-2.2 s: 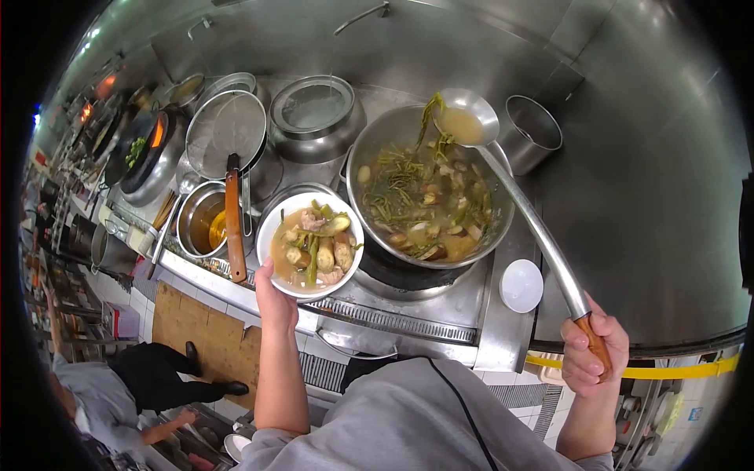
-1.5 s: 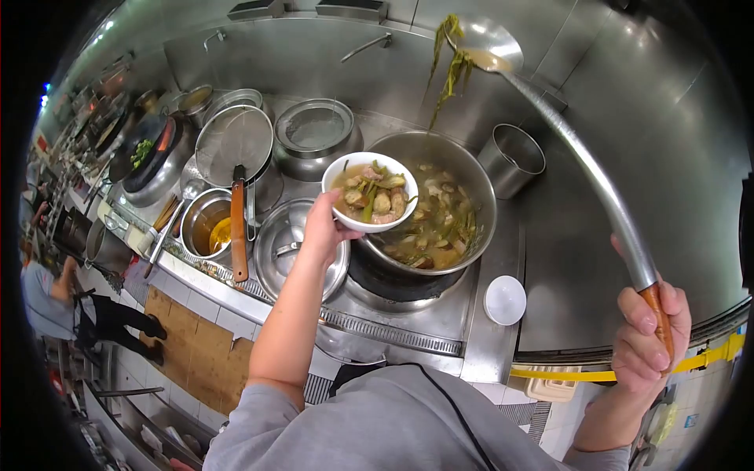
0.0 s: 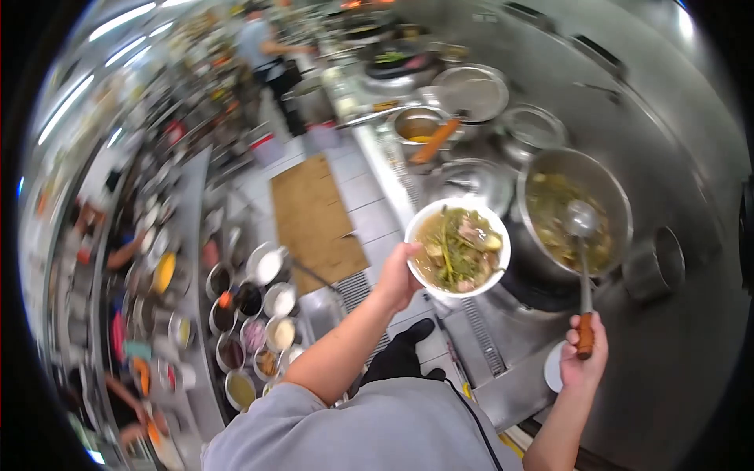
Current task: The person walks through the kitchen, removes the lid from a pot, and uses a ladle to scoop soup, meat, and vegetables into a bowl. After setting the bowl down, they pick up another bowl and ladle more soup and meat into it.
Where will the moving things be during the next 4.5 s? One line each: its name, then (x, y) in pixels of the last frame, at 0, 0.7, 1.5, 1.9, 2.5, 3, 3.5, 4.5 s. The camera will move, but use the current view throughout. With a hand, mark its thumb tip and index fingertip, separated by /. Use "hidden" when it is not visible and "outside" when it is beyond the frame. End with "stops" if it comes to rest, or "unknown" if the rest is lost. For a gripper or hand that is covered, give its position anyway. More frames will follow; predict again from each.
white bowl: (457, 247) (218, 430) (209, 424) (219, 428) hidden hidden hidden hidden
white bowl: (556, 367) (556, 367) (556, 367) (556, 367) (556, 367) (560, 366) (517, 341) (474, 271)
long steel ladle with wooden grip: (586, 277) (554, 281) (536, 262) (577, 268) (598, 252) (597, 229) (598, 238) (583, 260)
left hand: (414, 241)/(430, 238) (219, 438)/(225, 429) (228, 426)/(224, 430) (244, 354)/(232, 352) (539, 356)/(538, 331) (548, 359)/(548, 345) (501, 324)/(509, 319) (449, 268)/(462, 258)
right hand: (598, 312)/(589, 306) (573, 288)/(556, 279) (537, 259)/(533, 263) (580, 276)/(574, 277) (584, 327)/(602, 304) (607, 273)/(613, 248) (615, 267)/(616, 258) (579, 324)/(586, 308)

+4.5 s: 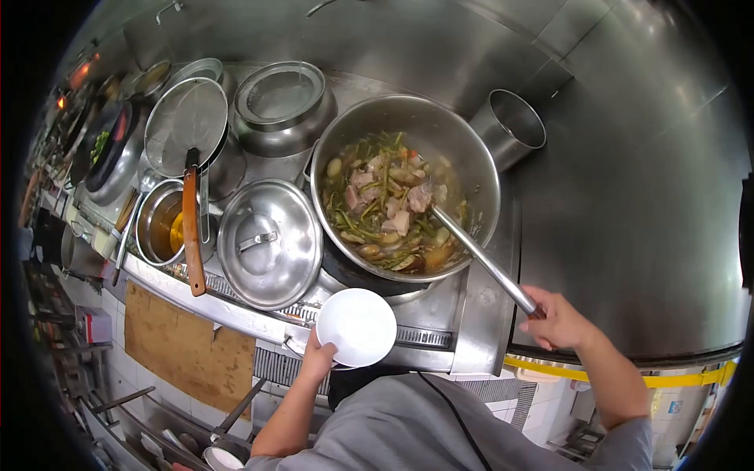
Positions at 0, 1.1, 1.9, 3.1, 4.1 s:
long steel ladle with wooden grip: (469, 241) (472, 237) (501, 184) (462, 255) (479, 182)
right hand: (524, 327)/(513, 292) (543, 322)/(531, 277) (613, 204)/(610, 171) (530, 316)/(518, 311) (538, 257)/(542, 220)

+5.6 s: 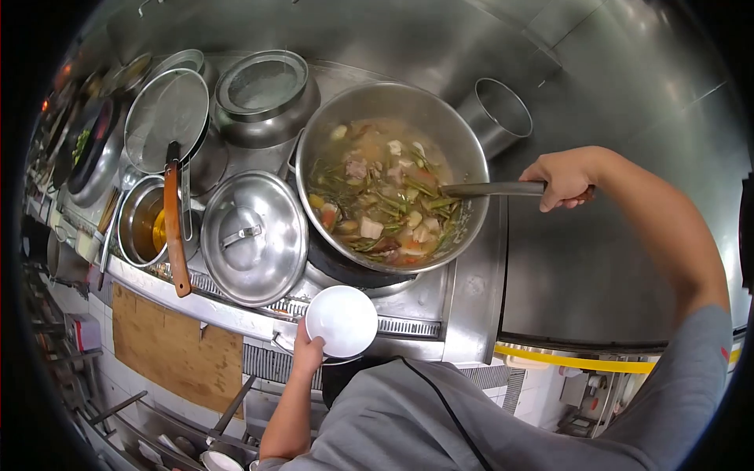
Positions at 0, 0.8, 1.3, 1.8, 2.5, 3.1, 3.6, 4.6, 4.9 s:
white bowl: (342, 320) (341, 318) (343, 319) (344, 319) (341, 319) (341, 320) (329, 321) (299, 302) (337, 264)
long steel ladle with wooden grip: (477, 190) (456, 231) (475, 181) (482, 179) (509, 133) (469, 222) (470, 244) (494, 229) (509, 220)
chunk of meat: hidden hidden hidden hidden hidden (379, 218) (379, 218) (408, 175) (398, 150)
left hand: (320, 338)/(316, 313) (321, 335)/(317, 312) (323, 336)/(319, 312) (324, 336)/(320, 311) (322, 337)/(317, 313) (321, 336)/(316, 312) (304, 341)/(295, 310) (261, 325)/(253, 292) (290, 282)/(284, 247)
right hand: (555, 207)/(530, 192) (517, 304)/(509, 264) (536, 261)/(532, 224) (560, 238)/(546, 205) (625, 179)/(608, 149) (545, 311)/(550, 291) (549, 319)/(541, 311) (554, 329)/(548, 316) (580, 348)/(570, 329)

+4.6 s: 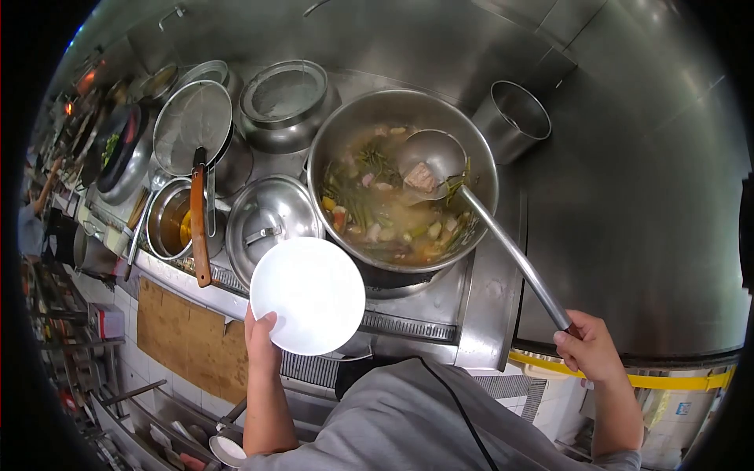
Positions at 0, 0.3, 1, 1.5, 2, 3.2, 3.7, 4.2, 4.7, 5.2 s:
white bowl: (307, 296) (339, 263) (360, 241) (310, 322) (369, 343) (389, 326) (461, 322) (483, 320) (500, 321) (500, 321)
long steel ladle with wooden grip: (497, 230) (509, 220) (508, 207) (495, 184) (484, 193) (476, 249) (464, 255) (482, 270) (473, 267) (471, 273)
chunk of meat: (419, 178) (407, 154) (356, 227) (321, 298) (380, 327) (396, 316) (464, 317) hidden hidden hidden
left hand: (269, 314)/(266, 284) (293, 273)/(292, 242) (308, 253)/(305, 231) (274, 343)/(267, 309) (339, 356)/(335, 322) (363, 337)/(361, 309) (436, 321)/(438, 301) (464, 317)/(464, 302) (425, 305)/(425, 296) (394, 215)/(404, 204)
right hand: (556, 335)/(552, 322) (580, 357)/(572, 336) (564, 320)/(569, 289) (565, 251)/(568, 219) (533, 208)/(518, 188) (545, 327)/(529, 293) (523, 332)/(506, 305) (527, 329)/(507, 308) (525, 338)/(508, 316) (523, 344)/(504, 317)

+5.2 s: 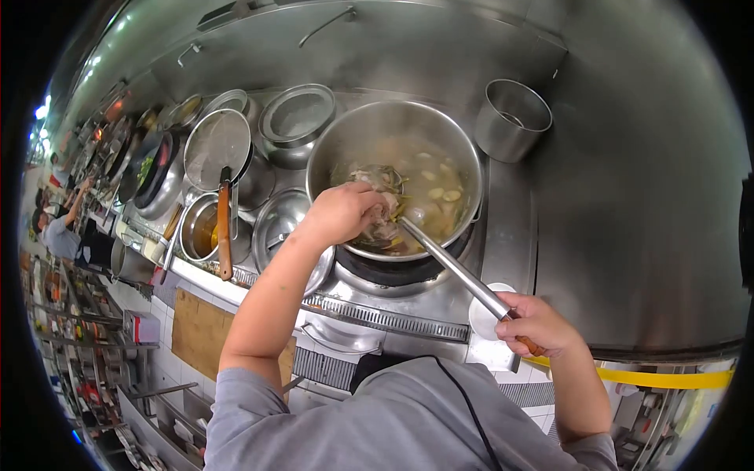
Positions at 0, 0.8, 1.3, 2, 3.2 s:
small piece of meat: hidden (348, 195) (484, 329) (489, 323) (489, 323)
left hand: (372, 209)/(380, 199) (351, 190)/(355, 187) (479, 322)/(478, 320) (364, 204)/(370, 189) (458, 319)/(452, 317)
right hand: (498, 329)/(482, 302) (504, 321)/(486, 302) (512, 307)/(497, 295) (511, 310)/(493, 293) (518, 320)/(498, 296)

